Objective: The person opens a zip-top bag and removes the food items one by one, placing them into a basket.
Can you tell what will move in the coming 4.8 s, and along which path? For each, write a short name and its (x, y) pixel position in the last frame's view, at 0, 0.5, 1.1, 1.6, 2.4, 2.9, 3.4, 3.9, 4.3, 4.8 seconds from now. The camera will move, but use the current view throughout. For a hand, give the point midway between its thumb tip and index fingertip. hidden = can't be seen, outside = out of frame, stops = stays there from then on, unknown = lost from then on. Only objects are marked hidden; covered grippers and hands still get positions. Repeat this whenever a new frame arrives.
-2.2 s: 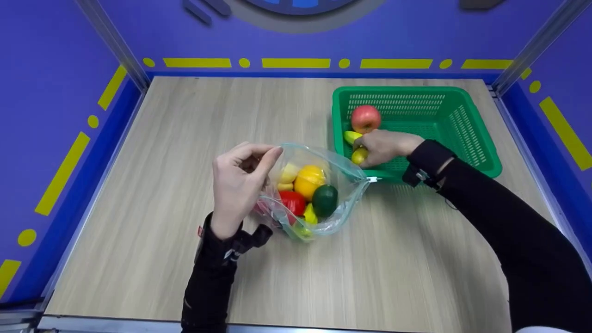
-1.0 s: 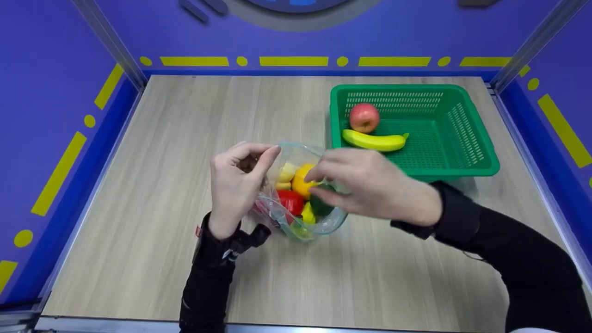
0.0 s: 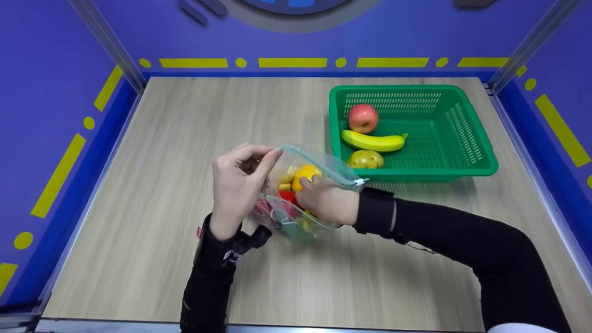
dark green avocado: hidden hidden (312, 202) (377, 138) (389, 115) (390, 123) (392, 128) stops
right hand: (317, 209) (315, 205) (313, 211) (370, 149) (387, 122) (387, 128) (391, 121) (379, 118) (333, 188) (303, 218)

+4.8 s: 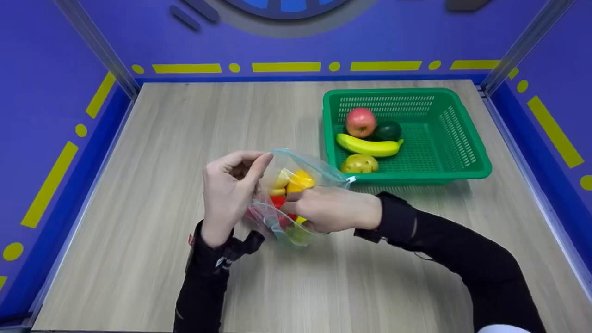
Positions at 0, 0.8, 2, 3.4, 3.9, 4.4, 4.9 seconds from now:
yellow banana with green stem: (300, 225) (282, 236) (364, 178) (394, 159) (396, 163) stops
right hand: (299, 224) (285, 240) (356, 184) (391, 160) (383, 154) (342, 163) (289, 223)

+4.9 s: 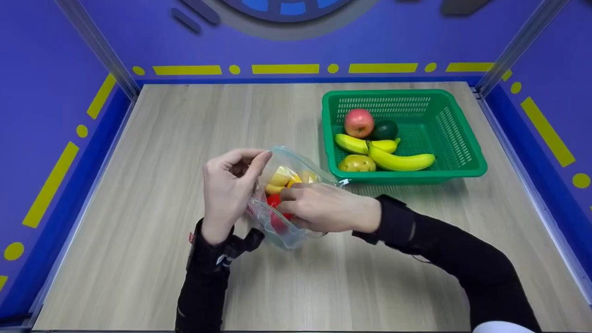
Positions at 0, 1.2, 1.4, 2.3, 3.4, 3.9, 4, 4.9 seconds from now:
clear zip-top bag: (290, 192) (290, 200) (291, 197) (287, 184) (304, 188) stops
red bell pepper: (278, 211) hidden hidden (306, 206) (405, 127) (413, 135) (415, 138) (410, 148)
right hand: (290, 220) (277, 199) (278, 196) (303, 214) (400, 129) (409, 137) (410, 139) (384, 132)

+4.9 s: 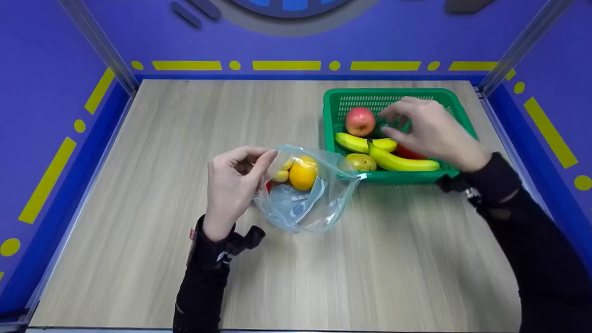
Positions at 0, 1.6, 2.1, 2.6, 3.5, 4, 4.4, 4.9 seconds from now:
clear zip-top bag: (303, 188) (295, 184) (296, 181) (298, 175) (297, 181) (291, 180) (291, 180) (300, 181)
orange: (303, 173) hidden hidden hidden (285, 180) (295, 187) (329, 182) (387, 127)
right hand: (385, 131) (301, 182) unknown

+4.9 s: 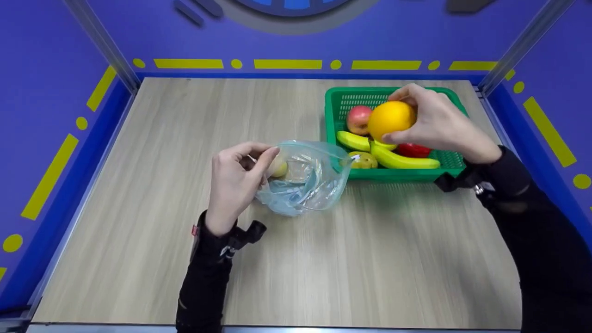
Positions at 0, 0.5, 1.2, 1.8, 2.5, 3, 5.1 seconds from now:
orange: (391, 123) (403, 115) (414, 120) stops
right hand: (389, 124) (403, 115) (415, 123) (419, 110) (378, 129) (303, 195) (263, 176)

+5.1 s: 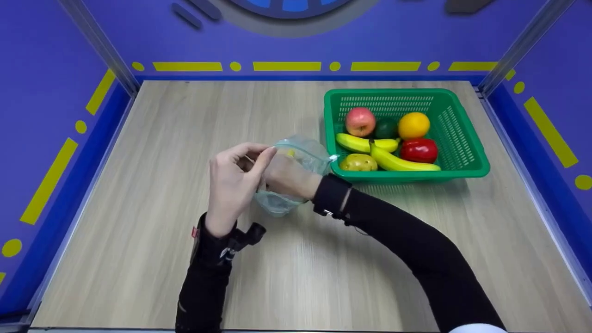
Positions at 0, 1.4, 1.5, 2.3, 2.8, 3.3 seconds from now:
small dark red round fruit: hidden (367, 149) (368, 141) (351, 139) (348, 140) (348, 142)
right hand: (262, 179) (362, 160) (362, 153) (351, 147) (350, 142) (345, 131)

